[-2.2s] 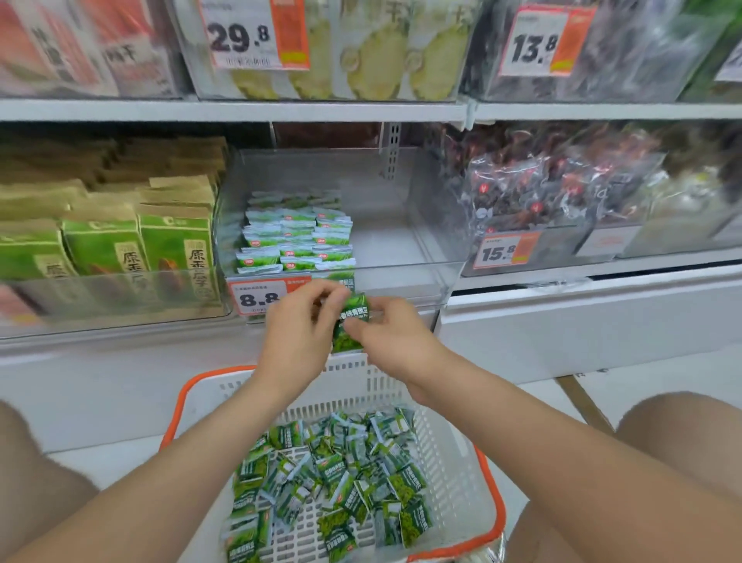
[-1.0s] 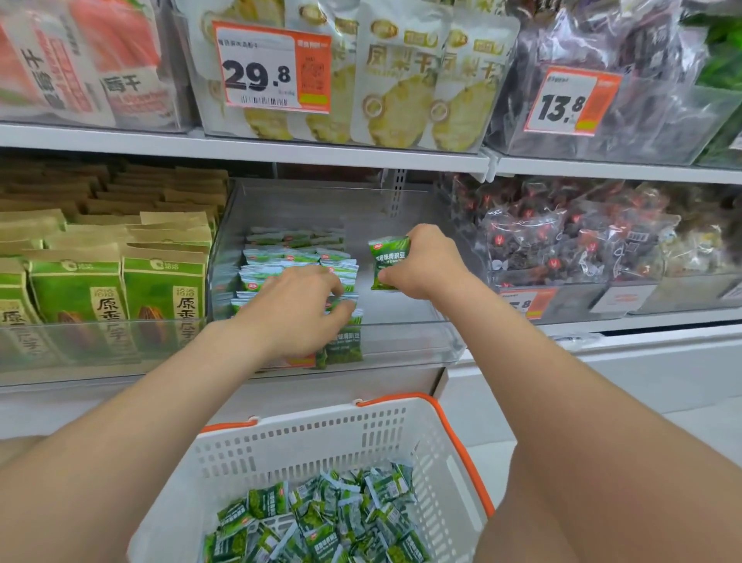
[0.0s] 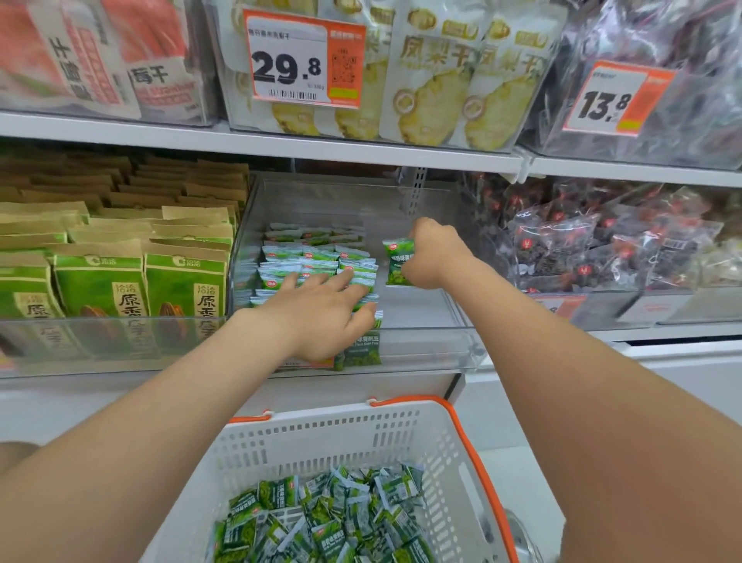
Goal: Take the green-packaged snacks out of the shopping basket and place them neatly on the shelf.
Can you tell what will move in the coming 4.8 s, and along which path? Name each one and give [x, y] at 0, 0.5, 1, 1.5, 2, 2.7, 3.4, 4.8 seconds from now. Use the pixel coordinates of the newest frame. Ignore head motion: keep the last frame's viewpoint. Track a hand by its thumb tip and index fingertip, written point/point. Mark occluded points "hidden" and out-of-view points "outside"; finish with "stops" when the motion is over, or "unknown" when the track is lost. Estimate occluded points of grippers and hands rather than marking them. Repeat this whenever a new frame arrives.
small green pea snack packet: [400, 262] [395, 270] [394, 260] [377, 243] [374, 243] [376, 237] stops
left hand: [372, 305]/[367, 288] [372, 307]/[368, 284] [372, 309]/[368, 283] [373, 314]/[356, 273] [373, 313]/[354, 272] [387, 361]/[369, 366] [357, 479]/[343, 489] [344, 399]/[334, 430]
right hand: [412, 264]/[417, 239] [411, 272]/[413, 251] [411, 262]/[413, 245] [392, 240]/[406, 215] [393, 257]/[392, 256] [431, 357]/[438, 374] [439, 491]/[432, 496] [354, 449]/[373, 422]

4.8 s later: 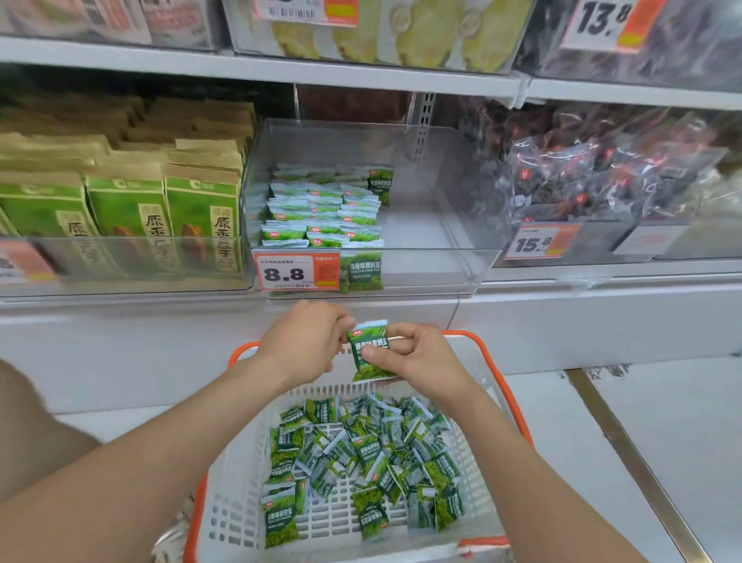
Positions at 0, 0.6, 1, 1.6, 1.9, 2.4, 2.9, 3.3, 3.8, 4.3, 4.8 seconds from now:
small green pea snack packet: [370, 351] [403, 179] [396, 195] [386, 191] stops
small green pea snack packet: hidden hidden hidden hidden hidden hidden hidden [396, 470] [392, 341] [407, 227] [415, 198]
left hand: [349, 315]/[340, 342] [361, 230]/[350, 214] [382, 215]/[364, 186] [367, 207]/[351, 212] [366, 227]/[357, 226] [377, 332]/[363, 345] [362, 429]/[352, 441] [362, 409]/[356, 423] [379, 330]/[381, 325] [373, 240]/[371, 239] [399, 237]/[382, 218]
right hand: [357, 352]/[376, 338] [398, 180]/[403, 185] [403, 191]/[415, 179] [386, 195]/[399, 196] [400, 190]/[388, 199] [414, 314]/[405, 323] [410, 480]/[398, 458] [412, 464]/[399, 449] [375, 318]/[384, 330] [406, 230]/[403, 228] [406, 192]/[425, 197]

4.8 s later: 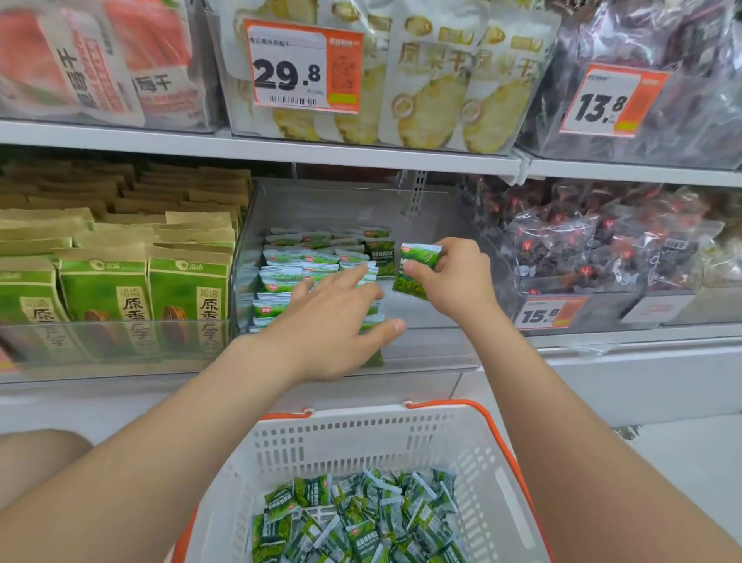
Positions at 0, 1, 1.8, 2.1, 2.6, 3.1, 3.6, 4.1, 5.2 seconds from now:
small green pea snack packet: [416, 270] [374, 251] stops
small green pea snack packet: hidden hidden hidden hidden [430, 539] [393, 450] [383, 395] [432, 269] [382, 272]
left hand: [402, 321]/[382, 294] [392, 318]/[377, 304] [409, 475]/[403, 483] [384, 540]/[369, 552] [366, 522]/[365, 540] [392, 460]/[388, 440] [369, 356]/[375, 375] [390, 299]/[374, 313] [400, 335]/[386, 299]
right hand: [406, 262]/[425, 267] [386, 259]/[392, 264] [441, 439]/[436, 451] outside/[430, 558] outside/[448, 559] [399, 438]/[388, 451] [387, 396]/[380, 388] [425, 272]/[434, 266] [388, 277]/[405, 283]

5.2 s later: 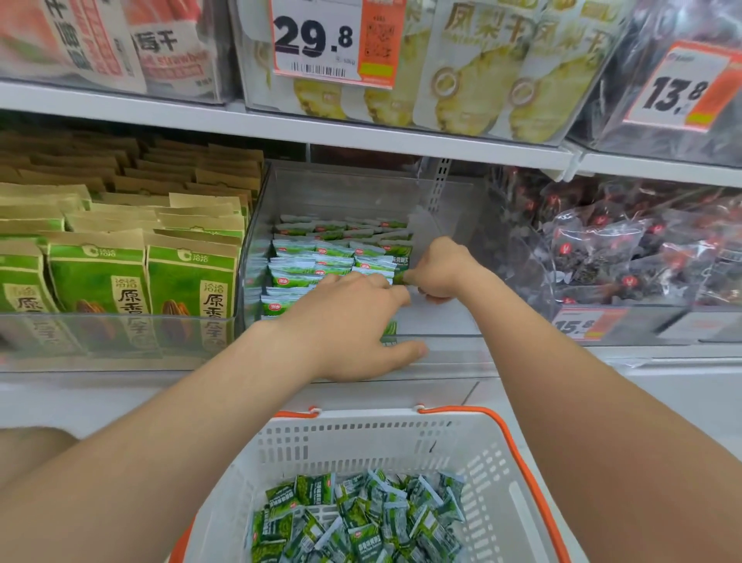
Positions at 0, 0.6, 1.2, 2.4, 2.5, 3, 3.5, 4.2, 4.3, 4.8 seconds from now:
small green pea snack packet: outside outside outside [412, 467] [427, 445] [445, 310] [432, 276] [404, 268] [402, 271] [404, 275]
left hand: [424, 345]/[408, 301] [446, 490]/[434, 485] [426, 562]/outside [406, 497]/[396, 449] [413, 471]/[401, 447] [444, 338]/[418, 335] [404, 298]/[389, 292] [410, 297]/[398, 267] [404, 299]/[395, 267] [425, 280]/[419, 280]
right hand: [407, 274]/[425, 282] [481, 409]/[460, 411] outside [381, 449]/[398, 456] [394, 436]/[404, 424] [429, 302]/[425, 285] [434, 273]/[447, 257] [393, 268]/[420, 248] [391, 270]/[424, 257] [436, 250]/[436, 256]

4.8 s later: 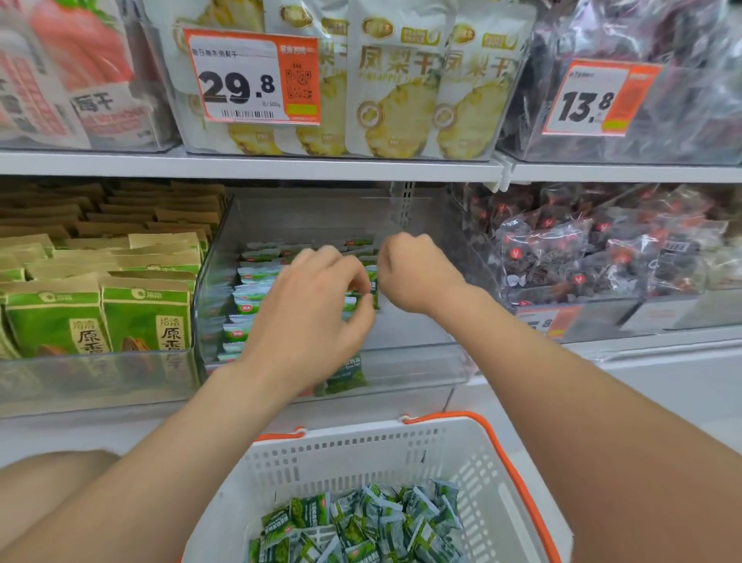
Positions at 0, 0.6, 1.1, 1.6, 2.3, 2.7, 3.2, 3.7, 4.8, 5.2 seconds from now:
small green pea snack packet: hidden hidden hidden outside [378, 452] [378, 371] [384, 297] [370, 302] [371, 321] [371, 321]
left hand: [370, 298]/[367, 298] outside outside/[332, 547] [346, 548]/outside [368, 409]/[365, 447] [376, 309]/[351, 351] [349, 316]/[328, 309] [351, 322]/[344, 308] outside outside
right hand: [392, 265]/[394, 271] [429, 527]/[444, 536] [407, 519]/[404, 522] [413, 515]/[408, 519] [362, 446]/[375, 429] [366, 371]/[384, 356] [378, 293]/[394, 286] [365, 298]/[397, 286] outside [366, 557]/[359, 562]

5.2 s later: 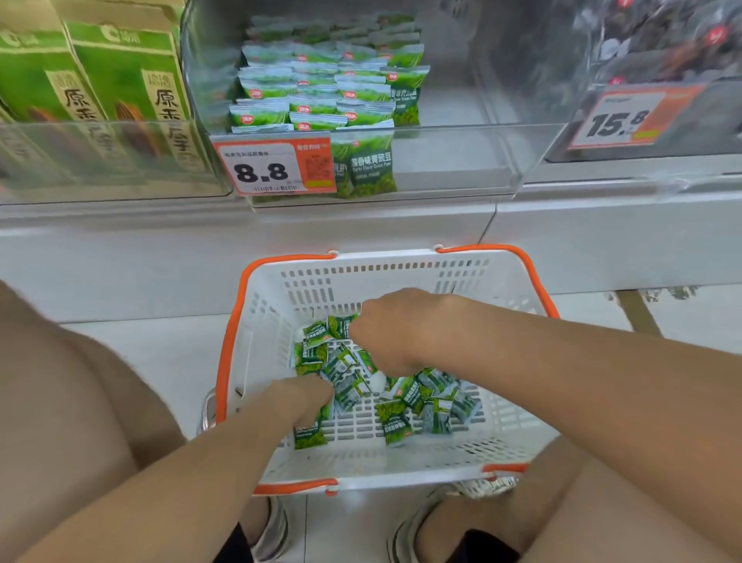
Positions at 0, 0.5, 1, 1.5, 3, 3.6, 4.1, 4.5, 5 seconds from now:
small green pea snack packet: [308, 430] [377, 348] [398, 239] [455, 13] [406, 96] stops
small green pea snack packet: [315, 333] [315, 333] [315, 333] [315, 333] [315, 333] [323, 333] [330, 333] [384, 293] [396, 258]
left hand: [302, 415]/[312, 409] [376, 323]/[377, 328] [400, 179]/[382, 211] [351, 136]/[362, 111] [349, 263]/[324, 285] [318, 351]/[336, 323] [331, 334]/[331, 327] [386, 268]/[371, 284] [370, 217]/[375, 246]
right hand: [389, 341]/[382, 346] [396, 309]/[405, 314] [398, 251]/[416, 237] [448, 34]/[477, 52] [342, 212]/[356, 214] [388, 304]/[372, 309] [397, 299]/[381, 297] [388, 310]/[415, 284] [390, 274]/[407, 275]

